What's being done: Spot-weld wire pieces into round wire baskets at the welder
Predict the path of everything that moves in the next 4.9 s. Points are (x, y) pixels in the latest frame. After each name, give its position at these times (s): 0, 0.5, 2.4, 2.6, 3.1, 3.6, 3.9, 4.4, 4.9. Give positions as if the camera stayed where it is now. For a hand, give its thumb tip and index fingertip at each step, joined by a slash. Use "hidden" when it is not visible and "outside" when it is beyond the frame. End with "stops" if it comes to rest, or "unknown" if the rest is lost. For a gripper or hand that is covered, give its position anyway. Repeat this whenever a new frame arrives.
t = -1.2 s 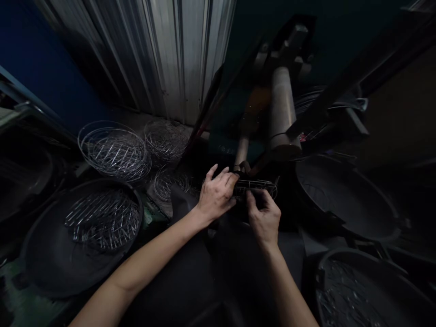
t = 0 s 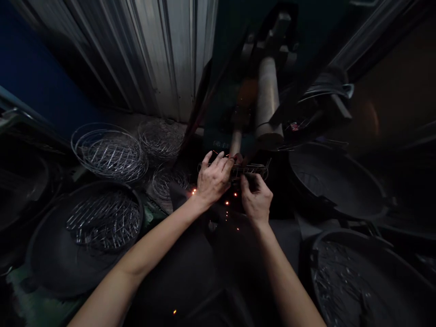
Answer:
round wire basket frame: (242, 171) (251, 204) (248, 292) (237, 276) (234, 268) (235, 268) (234, 266) (235, 267) (240, 263)
wire ring with parallel crossbars: hidden hidden (303, 260) (253, 273) (240, 265) (242, 268) (238, 263) (238, 263) (240, 260)
left hand: (229, 176)/(235, 161) (221, 217)/(210, 190) (213, 232)/(233, 221) (211, 246)/(210, 226) (210, 228)/(213, 219) (210, 235)/(214, 225) (211, 230)/(212, 218) (209, 230)/(204, 211) (200, 226)/(193, 204)
right hand: (242, 176)/(241, 177) (398, 281)/(394, 275) (358, 277)/(343, 256) (295, 272)/(287, 252) (276, 281)/(278, 263) (278, 288)/(281, 268) (272, 294)/(278, 276) (293, 285)/(296, 276) (296, 292)/(300, 277)

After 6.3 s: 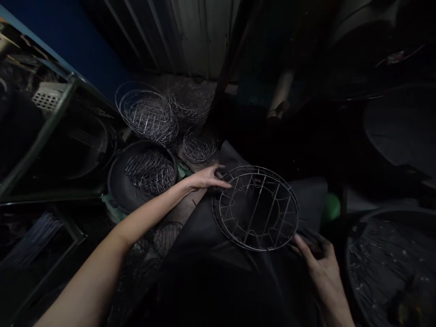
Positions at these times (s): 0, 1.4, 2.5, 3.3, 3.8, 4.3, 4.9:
round wire basket frame: (254, 209) (243, 167) (240, 190) (263, 186) (287, 189) (283, 183) (278, 180)
wire ring with parallel crossbars: (259, 207) (245, 160) (242, 183) (266, 183) (293, 187) (291, 180) (286, 173)
left hand: (231, 187)/(226, 168) (208, 151)/(190, 139) (210, 174)/(199, 163) (230, 174)/(217, 140) (252, 168)/(258, 139) (255, 156)/(260, 131) (246, 149)/(249, 127)

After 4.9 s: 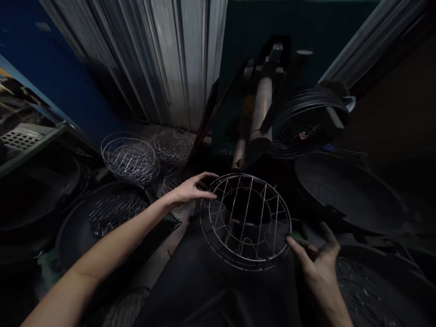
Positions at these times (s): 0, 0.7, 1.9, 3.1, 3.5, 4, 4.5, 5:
round wire basket frame: (245, 224) (233, 212) (233, 210) (201, 235) (202, 231) (204, 232) (213, 247) (207, 245)
wire ring with parallel crossbars: (249, 218) (235, 204) (234, 204) (199, 226) (201, 222) (206, 228) (217, 243) (210, 243)
left hand: (216, 197)/(218, 178) (210, 178)/(219, 164) (209, 183)/(212, 154) (170, 237)/(152, 220) (171, 241)/(149, 225) (175, 254)/(147, 236) (153, 251)/(145, 236) (176, 226)/(181, 193)
right hand: (285, 237)/(320, 224) (259, 233)/(303, 231) (258, 235)/(300, 234) (237, 261)/(251, 247) (217, 274)/(221, 256) (215, 268)/(221, 255) (230, 278)/(241, 263) (230, 270)/(254, 251)

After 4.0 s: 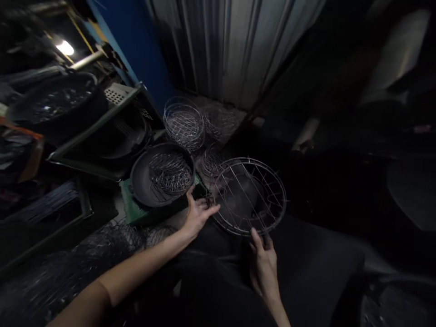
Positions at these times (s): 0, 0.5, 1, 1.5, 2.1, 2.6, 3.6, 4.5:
round wire basket frame: (247, 197) (247, 215) (246, 209) (253, 192) (262, 175) (269, 173) (270, 169) (261, 218)
wire ring with parallel crossbars: (249, 194) (251, 214) (249, 209) (255, 188) (265, 169) (270, 166) (272, 162) (268, 223)
left hand: (219, 204)/(195, 186) (200, 197)/(191, 186) (223, 184)/(229, 159) (225, 167)/(213, 151) (232, 152)/(217, 141) (237, 149)/(223, 142) (239, 148)/(223, 139) (220, 183)/(223, 166)
right hand: (253, 228)/(256, 223) (262, 243)/(271, 238) (265, 235)/(291, 233) (293, 196)/(321, 185) (314, 167)/(317, 155) (319, 160)/(322, 150) (318, 158)/(320, 146) (285, 244)/(307, 229)

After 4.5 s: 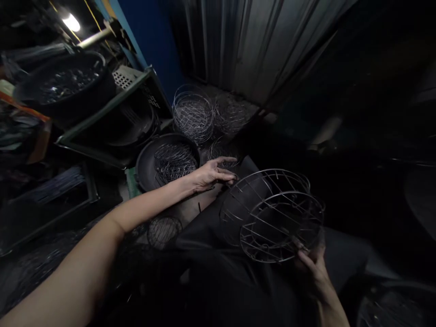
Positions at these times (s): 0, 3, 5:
left hand: (234, 178)/(237, 162) (270, 185)/(274, 175) (264, 177)/(270, 182)
right hand: (295, 244)/(317, 230) (350, 252)/(338, 248) outside/(415, 303)

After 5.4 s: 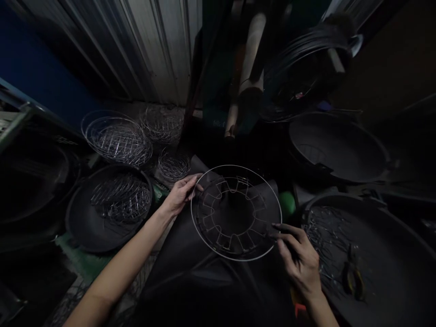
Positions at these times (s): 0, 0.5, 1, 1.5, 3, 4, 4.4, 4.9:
round wire basket frame: (232, 215) (235, 214) (235, 213) (237, 214) (233, 212) (240, 186) (245, 199) (239, 193)
plain wire ring: (236, 213) (236, 218) (236, 214) (238, 213) (233, 212) (243, 177) (246, 191) (240, 186)
small bent wire piece: hidden hidden hidden hidden hidden hidden (270, 212) (249, 189)
left hand: (198, 177)/(203, 175) (201, 190)/(200, 180) (201, 194)/(204, 184) (196, 201)/(202, 190) (230, 181)/(230, 165) (219, 189)/(214, 168) (225, 208)/(222, 173) (226, 199)/(222, 181)
right hand: (279, 241)/(273, 239) (276, 210)/(280, 208) (275, 213)/(273, 208) (269, 217)/(270, 214) (323, 244)/(318, 235) unknown

